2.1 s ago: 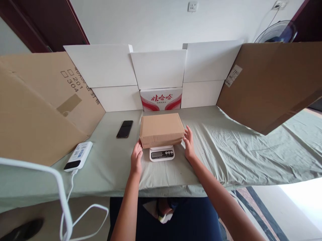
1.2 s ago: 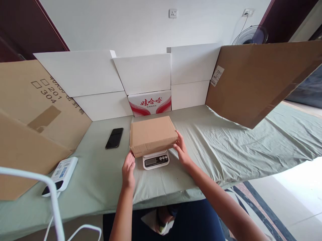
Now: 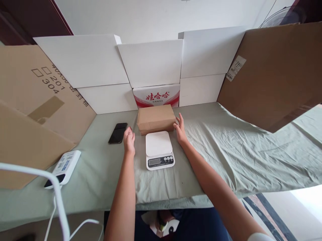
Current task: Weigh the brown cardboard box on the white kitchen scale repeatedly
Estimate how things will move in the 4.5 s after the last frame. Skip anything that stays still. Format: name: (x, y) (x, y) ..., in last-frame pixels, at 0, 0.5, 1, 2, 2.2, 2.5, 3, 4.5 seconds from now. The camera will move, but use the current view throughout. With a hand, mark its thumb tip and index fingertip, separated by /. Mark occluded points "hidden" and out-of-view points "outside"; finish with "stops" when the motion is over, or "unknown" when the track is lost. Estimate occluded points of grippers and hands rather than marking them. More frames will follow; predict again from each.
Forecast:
small brown cardboard box: (156, 118) (156, 118) (156, 119) (159, 134) stops
left hand: (131, 131)/(130, 125) (136, 131)/(136, 126) (141, 131)/(138, 126) (138, 160)/(135, 148) (139, 160)/(134, 148) (140, 160)/(134, 147) (138, 162)/(131, 147) (135, 161)/(130, 147)
right hand: (174, 123)/(179, 113) (173, 124)/(177, 114) (170, 126)/(174, 114) (179, 148)/(185, 131) (178, 147)/(184, 130) (178, 146)/(183, 129) (184, 144)/(191, 129) (187, 141)/(188, 130)

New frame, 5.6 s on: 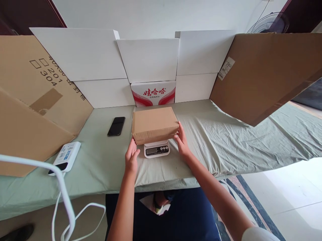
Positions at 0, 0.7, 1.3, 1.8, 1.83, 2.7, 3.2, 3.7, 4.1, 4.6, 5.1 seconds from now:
small brown cardboard box: (155, 125) (153, 111) (153, 112) (153, 112) (153, 112) (153, 112) (153, 109) (155, 124) stops
left hand: (139, 148)/(133, 138) (140, 128)/(136, 119) (128, 128)/(123, 119) (134, 126)/(131, 118) (134, 126)/(132, 118) (136, 124)/(135, 118) (135, 129)/(132, 121) (134, 149)/(131, 138) stops
right hand: (175, 135)/(177, 122) (168, 117)/(170, 109) (174, 116)/(178, 108) (171, 117)/(174, 109) (171, 117)/(173, 109) (167, 118)/(169, 110) (170, 123)/(175, 110) (174, 139)/(179, 124) (174, 138)/(178, 124) (177, 136)/(182, 123) (177, 136)/(180, 124)

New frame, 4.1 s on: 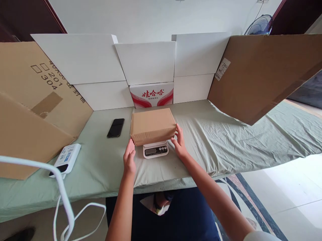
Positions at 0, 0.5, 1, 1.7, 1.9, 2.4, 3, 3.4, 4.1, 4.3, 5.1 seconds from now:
small brown cardboard box: (153, 127) (153, 126) (153, 126) (153, 126) (154, 126) (153, 126) (152, 124) (153, 111) (153, 113) stops
left hand: (134, 149)/(131, 139) (132, 150)/(129, 140) (134, 148)/(131, 139) (135, 148)/(131, 138) (134, 148)/(130, 138) (134, 149)/(131, 139) (133, 145)/(130, 135) (139, 127)/(135, 118) (128, 128)/(123, 121) (127, 128)/(122, 121) (129, 128)/(126, 120)
right hand: (172, 138)/(176, 124) (175, 136)/(180, 123) (175, 136)/(178, 124) (173, 137)/(176, 125) (176, 136)/(179, 124) (173, 136)/(176, 124) (173, 134)/(175, 121) (170, 117)/(171, 108) (180, 116)/(186, 109) (179, 116)/(185, 109) (176, 117)/(179, 110)

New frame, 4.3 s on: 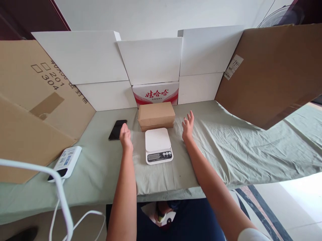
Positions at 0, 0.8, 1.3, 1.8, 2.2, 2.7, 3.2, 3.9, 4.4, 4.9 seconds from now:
small brown cardboard box: (156, 115) (156, 115) (156, 115) (156, 116) (155, 114) (157, 130) stops
left hand: (129, 131)/(124, 123) (131, 131)/(128, 122) (138, 131)/(137, 123) (140, 131)/(139, 123) (138, 138)/(135, 127) (137, 157)/(134, 145) (138, 156)/(134, 144) (131, 157)/(125, 144) (130, 156)/(127, 143) (131, 155)/(130, 143)
right hand: (185, 119)/(191, 111) (181, 120)/(184, 112) (176, 121)/(176, 113) (171, 122)/(173, 113) (175, 127)/(178, 115) (180, 143)/(182, 130) (179, 142)/(182, 129) (188, 137)/(194, 126) (186, 138)/(190, 126) (184, 139)/(186, 127)

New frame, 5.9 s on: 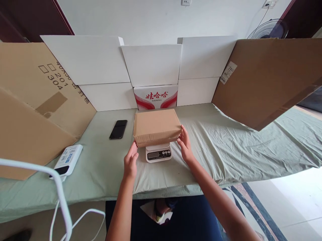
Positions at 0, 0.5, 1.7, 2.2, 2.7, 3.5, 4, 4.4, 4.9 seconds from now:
small brown cardboard box: (157, 127) (154, 111) (154, 115) stops
left hand: (137, 152)/(135, 141) (139, 128)/(137, 119) (134, 129)/(133, 123) (137, 130)/(137, 123) (138, 130)/(137, 123) (139, 131)/(138, 123) (138, 130)/(137, 122) (140, 131)/(138, 122) (136, 141)/(132, 129)
right hand: (178, 138)/(181, 126) (169, 119)/(171, 109) (175, 121)/(178, 113) (171, 121)/(174, 113) (170, 122)/(172, 113) (164, 124)/(172, 113) stops

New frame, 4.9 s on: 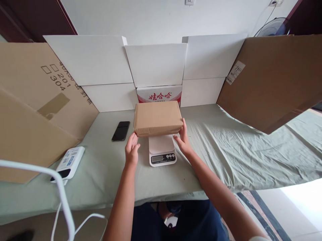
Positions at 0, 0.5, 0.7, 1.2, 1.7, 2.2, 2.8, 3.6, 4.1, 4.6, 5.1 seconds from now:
small brown cardboard box: (158, 118) (159, 129) (159, 129) (159, 129) (158, 129) (157, 128) (158, 127) (160, 126) (159, 126) (158, 126) (157, 130)
left hand: (139, 144)/(135, 131) (140, 151)/(136, 140) (140, 152)/(136, 142) (139, 151)/(135, 142) (139, 151)/(135, 142) (139, 151)/(134, 141) (141, 150)/(135, 136) (142, 149)/(138, 136) (142, 149)/(137, 136) (141, 149)/(136, 136) (139, 153)/(135, 141)

